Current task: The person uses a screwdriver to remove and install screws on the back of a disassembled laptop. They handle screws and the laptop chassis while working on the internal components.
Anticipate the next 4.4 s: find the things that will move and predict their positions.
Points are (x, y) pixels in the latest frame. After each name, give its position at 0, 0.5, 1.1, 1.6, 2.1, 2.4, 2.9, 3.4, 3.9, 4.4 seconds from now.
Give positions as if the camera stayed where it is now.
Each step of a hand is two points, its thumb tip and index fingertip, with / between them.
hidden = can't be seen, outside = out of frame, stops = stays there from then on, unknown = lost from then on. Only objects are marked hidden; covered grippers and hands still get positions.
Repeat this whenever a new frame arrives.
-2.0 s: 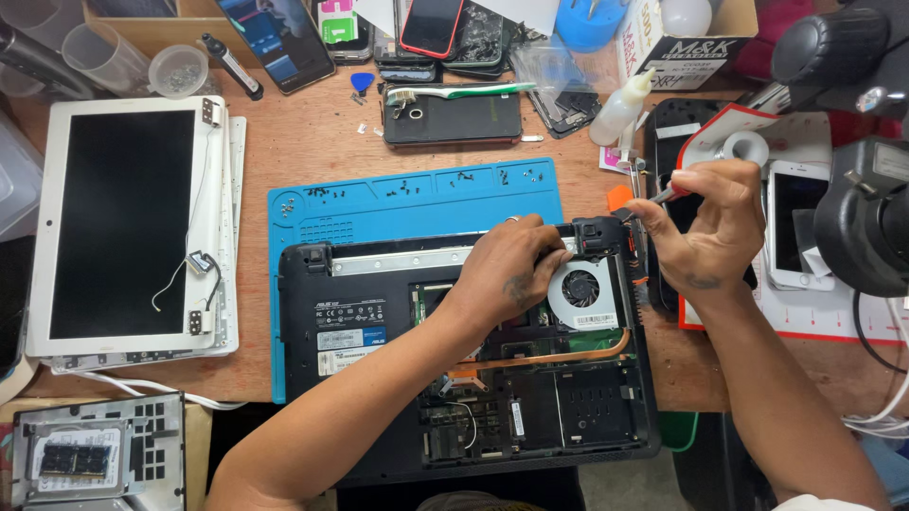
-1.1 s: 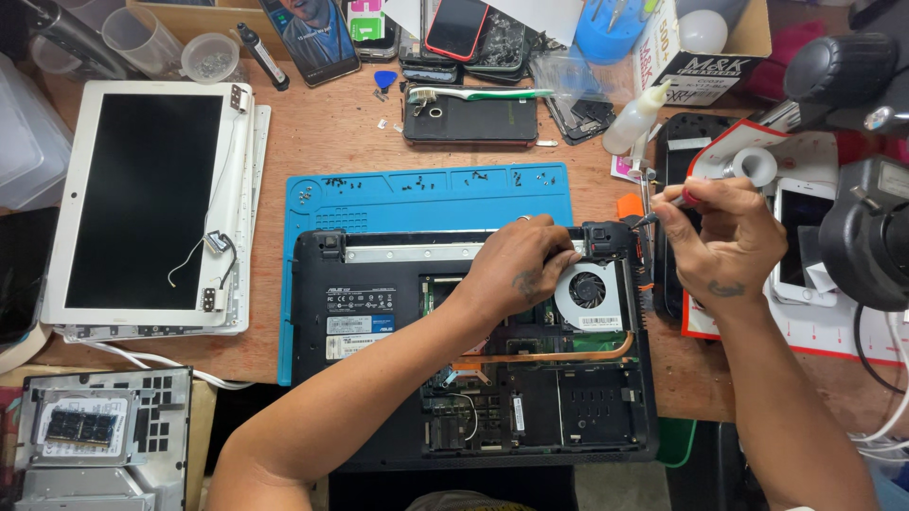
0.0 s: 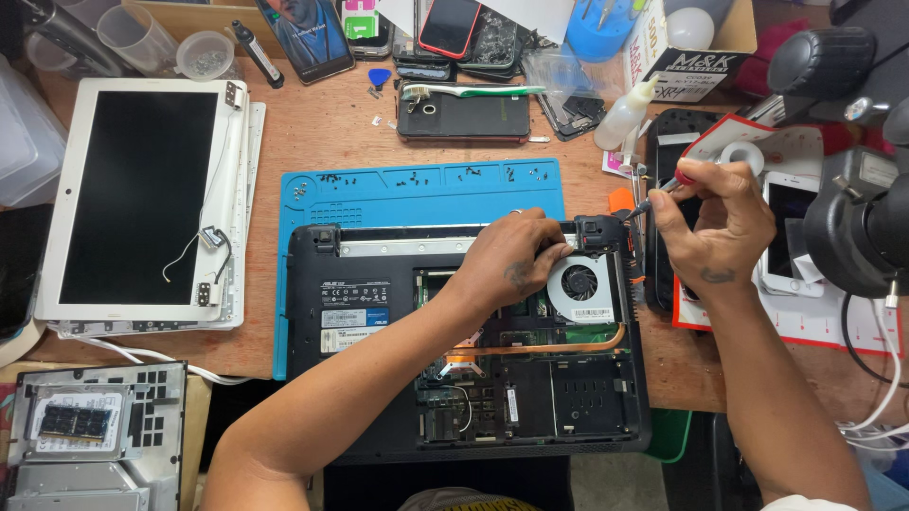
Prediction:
right hand: (654, 193)/(682, 171) (655, 205)/(683, 178) (655, 197)/(681, 168) (648, 200)/(677, 166) (634, 212)/(673, 168) (661, 202)/(683, 159) (638, 211)/(664, 166) (642, 201)/(667, 170) (646, 199)/(667, 167) (660, 206)/(678, 168)

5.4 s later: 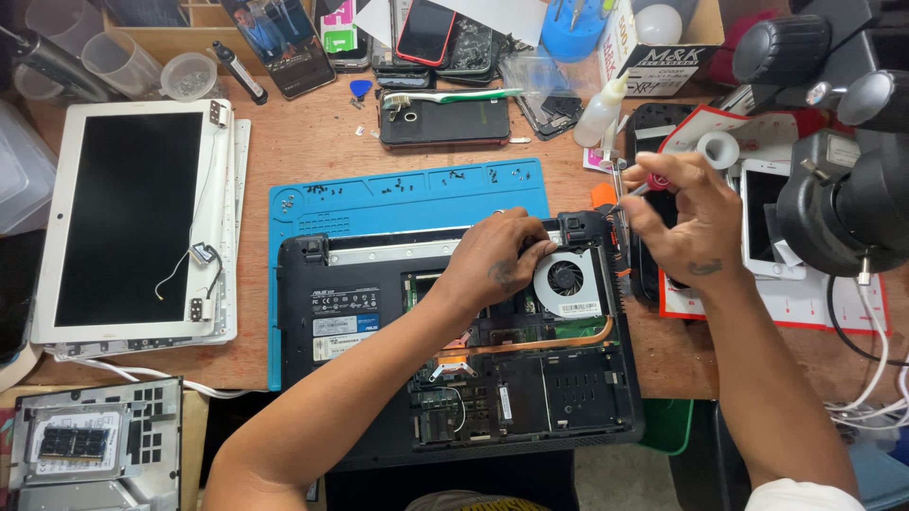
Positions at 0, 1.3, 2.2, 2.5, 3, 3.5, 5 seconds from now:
silver precision screwdriver with red cap: (636, 193) (630, 195) (633, 192) (650, 187) (637, 196) (644, 195) (617, 197)
left hand: (553, 245)/(540, 248) (552, 245)/(541, 248) (552, 244)/(541, 247) (554, 245)/(542, 247) (579, 250)/(571, 228) (466, 176)/(463, 165) (486, 177)/(486, 172)
right hand: (628, 202)/(642, 163) (614, 197)/(632, 162) (622, 199)/(639, 164) (654, 186)/(684, 156) (650, 185)/(685, 154) (656, 186)/(695, 155) (597, 205)/(623, 171)

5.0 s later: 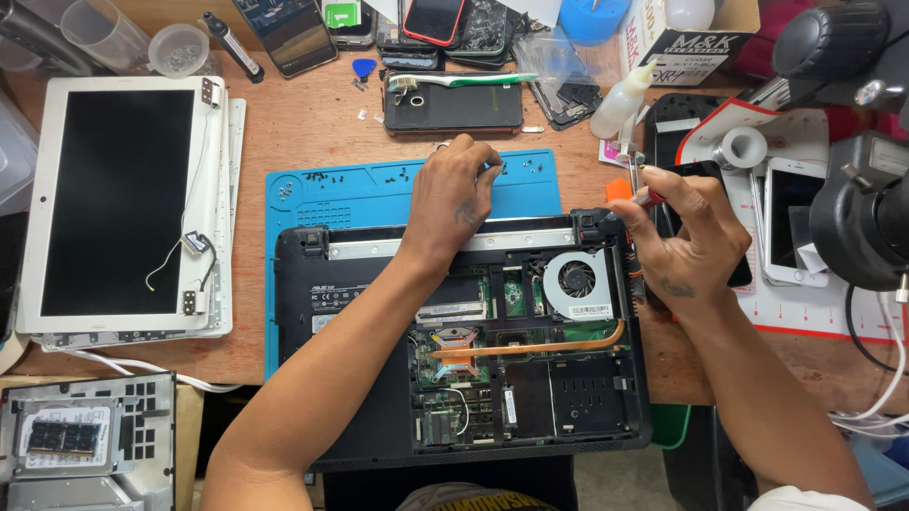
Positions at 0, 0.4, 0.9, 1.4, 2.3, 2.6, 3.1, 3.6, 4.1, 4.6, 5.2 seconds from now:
left hand: (497, 168)/(496, 164) (496, 169)/(495, 163) (496, 169)/(496, 166) (506, 180)/(505, 176) (507, 183)/(504, 179) (507, 182)/(504, 180) (507, 184)/(504, 180) (509, 194)/(504, 186) stops
right hand: (615, 204)/(647, 170) (607, 214)/(634, 176) (611, 216)/(643, 185) (607, 213)/(632, 180) (612, 212)/(635, 178) (621, 212)/(637, 172) (613, 219)/(637, 180) (616, 211)/(637, 178) (626, 203)/(641, 168) (634, 213)/(649, 180) (616, 212)/(638, 177)

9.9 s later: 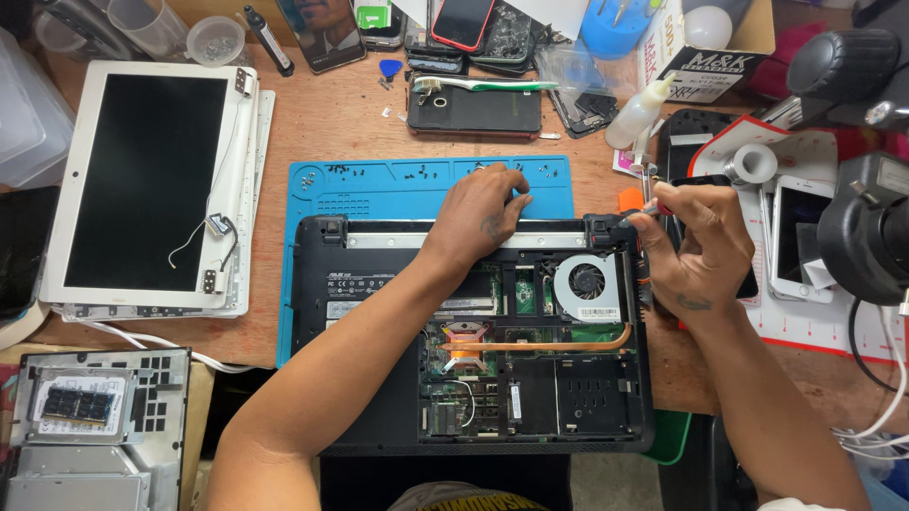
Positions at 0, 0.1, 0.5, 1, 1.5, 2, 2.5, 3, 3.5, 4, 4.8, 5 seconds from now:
right hand: (632, 220)/(659, 183) (642, 212)/(667, 172) (638, 213)/(665, 168) (637, 219)/(662, 177) (659, 216)/(690, 172) (644, 214)/(669, 177) (632, 223)/(656, 190) (627, 225)/(650, 184) (636, 216)/(663, 179) (648, 214)/(674, 180) (626, 226)/(651, 184) (637, 213)/(660, 174)

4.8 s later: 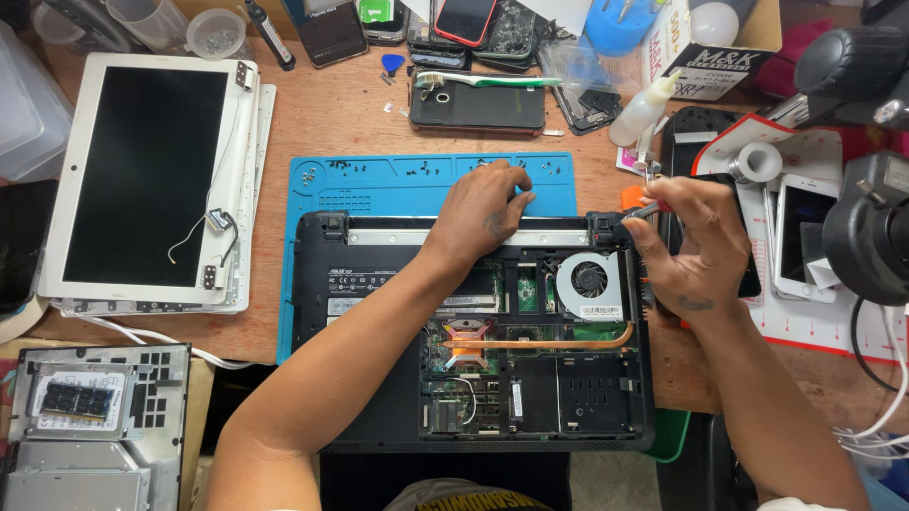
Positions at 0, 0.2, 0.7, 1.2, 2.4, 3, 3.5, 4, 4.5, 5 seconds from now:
right hand: (630, 224)/(656, 182) (641, 212)/(666, 172) (636, 219)/(664, 173) (632, 218)/(659, 176) (642, 212)/(672, 175) (638, 219)/(657, 183) (652, 216)/(673, 178) (646, 219)/(667, 178) (663, 215)/(689, 173) (652, 216)/(672, 176)

